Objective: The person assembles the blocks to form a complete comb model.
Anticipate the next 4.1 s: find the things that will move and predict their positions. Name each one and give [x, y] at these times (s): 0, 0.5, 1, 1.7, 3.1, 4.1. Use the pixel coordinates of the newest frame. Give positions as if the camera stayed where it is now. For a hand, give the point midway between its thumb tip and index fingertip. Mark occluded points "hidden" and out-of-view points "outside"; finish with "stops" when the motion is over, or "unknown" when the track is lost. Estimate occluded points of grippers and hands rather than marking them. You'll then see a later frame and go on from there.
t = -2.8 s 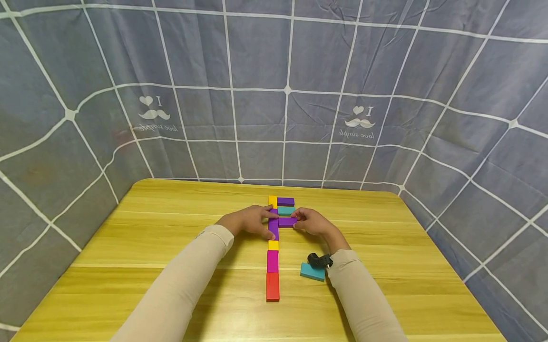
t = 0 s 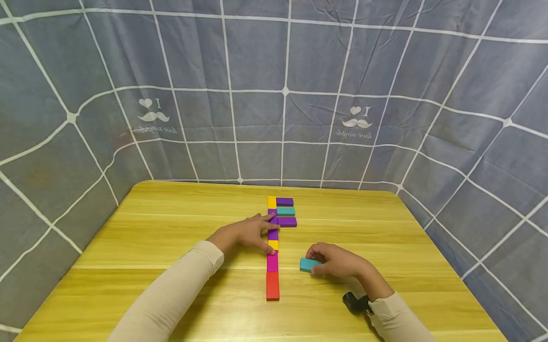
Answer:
teal rectangular block: [312, 265] [312, 265] [311, 262] [302, 243] [291, 238] [288, 234]
right hand: [307, 266] [307, 268] [312, 263] [304, 244] [294, 238] [291, 234]

